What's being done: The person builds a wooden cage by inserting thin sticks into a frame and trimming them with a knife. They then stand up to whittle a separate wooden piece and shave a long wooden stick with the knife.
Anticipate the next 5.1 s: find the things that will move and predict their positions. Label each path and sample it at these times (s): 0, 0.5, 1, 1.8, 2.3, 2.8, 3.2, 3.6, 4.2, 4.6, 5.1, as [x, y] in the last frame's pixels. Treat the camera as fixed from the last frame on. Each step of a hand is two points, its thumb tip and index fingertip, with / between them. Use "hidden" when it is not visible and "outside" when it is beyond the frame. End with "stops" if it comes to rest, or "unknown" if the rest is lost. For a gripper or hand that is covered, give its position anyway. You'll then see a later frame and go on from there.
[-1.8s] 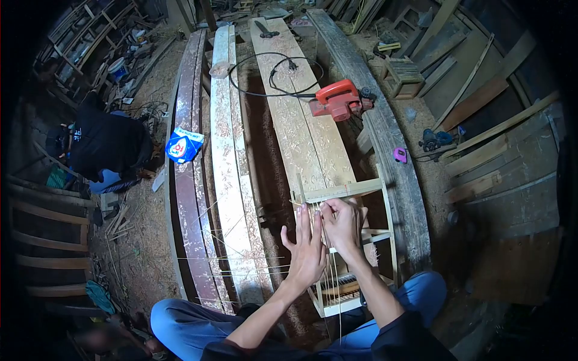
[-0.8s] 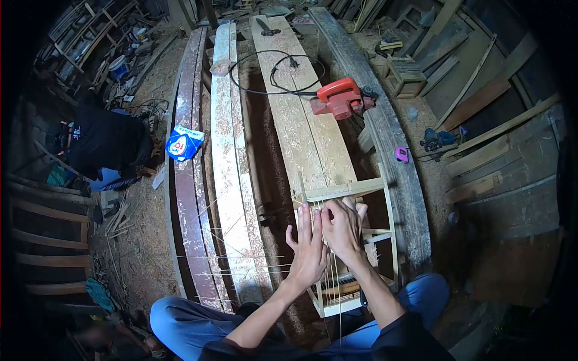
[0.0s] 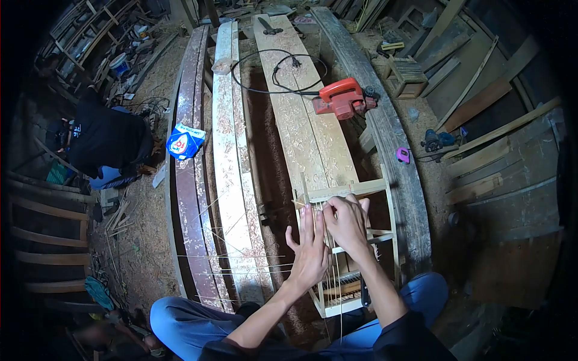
wooden cage frame: [351, 243] [351, 244] [351, 243] [352, 250] [355, 255] [352, 254] [353, 256] [355, 252] [355, 249] [350, 246] [340, 225]
black-handled knife: [365, 289] [365, 289] [365, 289] [365, 289] [365, 289] [365, 289] [365, 289] [389, 297] [396, 257] [391, 246] [397, 248]
thin bamboo stick: [339, 275] [339, 278] [338, 274] [343, 295] [347, 318] [348, 320] [350, 315] stops
left hand: [323, 245]/[317, 210] [323, 244]/[316, 209] [324, 244]/[318, 210] [326, 247]/[318, 218] [332, 287]/[337, 261] [335, 304]/[336, 296] [325, 292]/[329, 274] [328, 282]/[329, 259] [321, 267]/[329, 243] [324, 263]/[328, 248] [328, 273]/[330, 257]
right hand: [326, 204]/[330, 208] [327, 212]/[331, 217] [323, 209]/[329, 213] [339, 255]/[343, 252] [344, 293]/[347, 292] [344, 302]/[346, 301] [360, 282]/[375, 262] [366, 278]/[382, 258] [362, 242]/[369, 244] [356, 237]/[365, 240] [357, 233]/[368, 232]

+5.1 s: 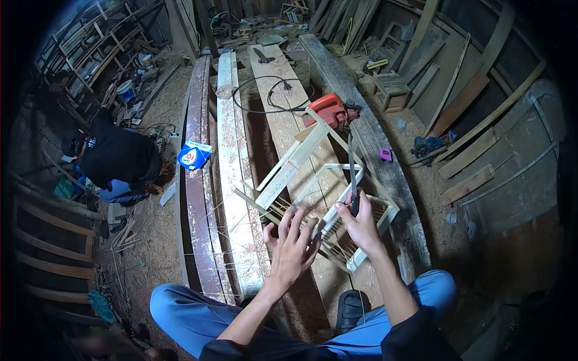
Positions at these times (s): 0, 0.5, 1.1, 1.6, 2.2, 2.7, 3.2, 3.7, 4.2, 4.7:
wooden cage frame: [321, 194] [307, 216] [267, 223] [264, 232] [261, 235] [266, 235] stops
black-handled knife: [353, 180] [320, 203] [308, 231] [320, 218] [323, 220] [321, 222] [324, 222] [319, 224] [321, 222] [317, 232]
thin bamboo stick: [341, 267] [341, 267] [341, 267] [341, 267] [341, 267] [322, 246] [327, 246] [328, 245] [328, 246] [328, 255]
left hand: [316, 239]/[314, 220] [306, 244]/[302, 225] [274, 238]/[265, 228] [268, 239]/[261, 237] [286, 246]/[282, 230] [318, 251]/[318, 244] stops
right hand: [336, 201]/[346, 200] [308, 222]/[318, 218] [323, 256]/[331, 240] [325, 241]/[340, 229] [326, 244]/[336, 232] [328, 243]/[337, 232] [330, 243]/[340, 232] [330, 242]/[341, 231] [331, 243]/[341, 231] [330, 259]/[336, 244]

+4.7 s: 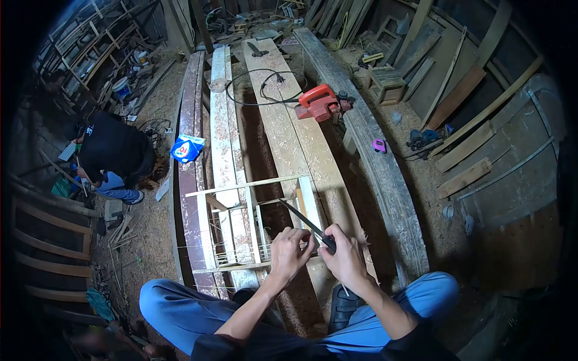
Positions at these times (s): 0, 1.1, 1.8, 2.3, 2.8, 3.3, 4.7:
black-handled knife: [309, 223] [322, 214] [310, 227] [306, 226] [350, 214] [298, 227] [336, 222]
thin bamboo stick: [316, 244] [316, 229] [323, 229] [323, 229] [313, 223] [314, 227] [308, 226]
left hand: [310, 237]/[306, 234] [309, 233]/[307, 229] [308, 236]/[306, 231] [308, 236]/[305, 232] [299, 230]/[297, 230] stops
right hand: [320, 248]/[326, 234] [334, 228]/[345, 216] [318, 248]/[323, 240] [313, 248]/[316, 241] [346, 233]/[349, 230] [306, 247]/[308, 241] [338, 235]/[343, 234]

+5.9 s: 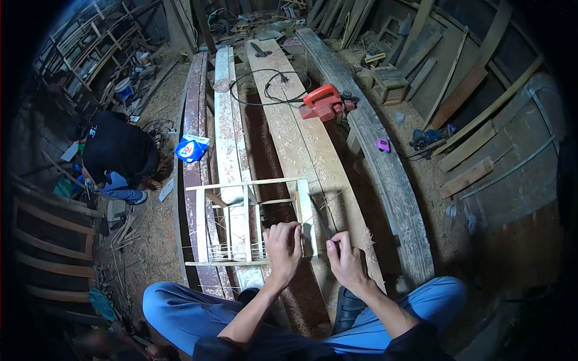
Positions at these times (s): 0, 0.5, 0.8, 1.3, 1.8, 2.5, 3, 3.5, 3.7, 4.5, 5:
black-handled knife: [326, 227] [306, 232] [304, 233] [311, 231] [305, 234] [307, 234] [306, 234] [305, 232] [304, 230] [297, 220] [305, 217]
thin bamboo stick: [309, 221] [309, 226] [309, 226] [309, 226] [310, 226] [311, 226] [312, 226] [312, 224] [312, 223] [296, 232] [303, 229]
left hand: [299, 227]/[298, 224] [301, 235]/[299, 230] [300, 236]/[298, 231] [300, 236]/[300, 229] [298, 238]/[297, 231] [300, 238]/[298, 230] [300, 238]/[297, 229] [300, 234]/[297, 232] [300, 234]/[299, 230] [301, 242]/[300, 230] [305, 241]/[306, 227]
right hand: [329, 242]/[333, 238] [312, 249]/[316, 243] [316, 255]/[317, 247] [324, 252]/[324, 244] [322, 255]/[322, 250] [324, 256]/[322, 250] [322, 256]/[320, 250] [321, 252]/[321, 249] [320, 250]/[320, 249] [312, 238]/[312, 234] [320, 237]/[319, 231]

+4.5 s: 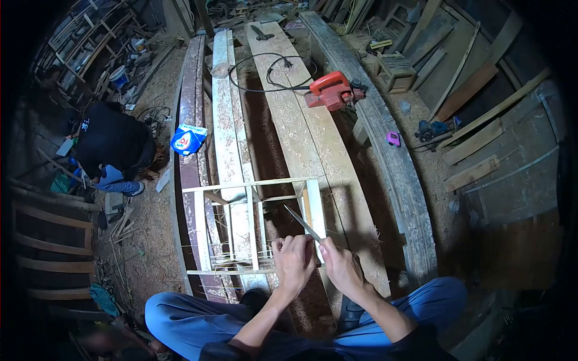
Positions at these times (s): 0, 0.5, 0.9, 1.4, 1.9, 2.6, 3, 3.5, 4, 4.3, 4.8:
black-handled knife: [306, 227] [316, 225] [318, 228] [321, 226] [325, 224] [328, 223] [323, 223] stops
left hand: [310, 249]/[310, 238] [315, 249]/[316, 235] [315, 249]/[313, 239] [307, 258]/[309, 244] [304, 248]/[311, 233] [304, 252]/[306, 228] stops
right hand: [323, 246]/[322, 242] [332, 248]/[330, 239] [331, 248]/[330, 239] [332, 247]/[332, 238] [317, 253]/[332, 230] [315, 252]/[335, 227] [314, 253]/[330, 228] stops

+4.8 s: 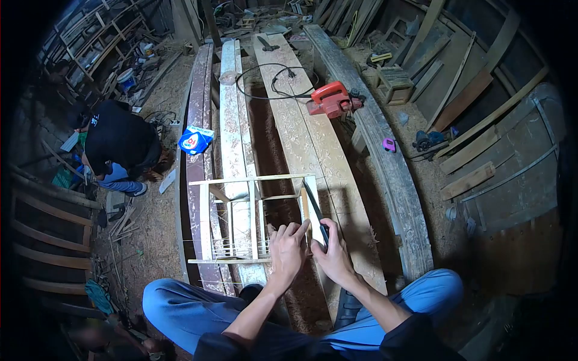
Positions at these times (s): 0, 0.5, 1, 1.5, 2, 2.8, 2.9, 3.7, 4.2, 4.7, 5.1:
left hand: [307, 241]/[307, 219] [304, 240]/[307, 221] [303, 248]/[308, 229] [298, 248]/[308, 235] [298, 244]/[306, 233] [290, 248]/[303, 234] [289, 251]/[302, 235] [298, 250]/[303, 235] stops
right hand: [314, 241]/[323, 219] [314, 239]/[324, 218] [314, 238]/[323, 217] [313, 239]/[323, 217] [313, 237]/[323, 216] [317, 228]/[323, 213] stops

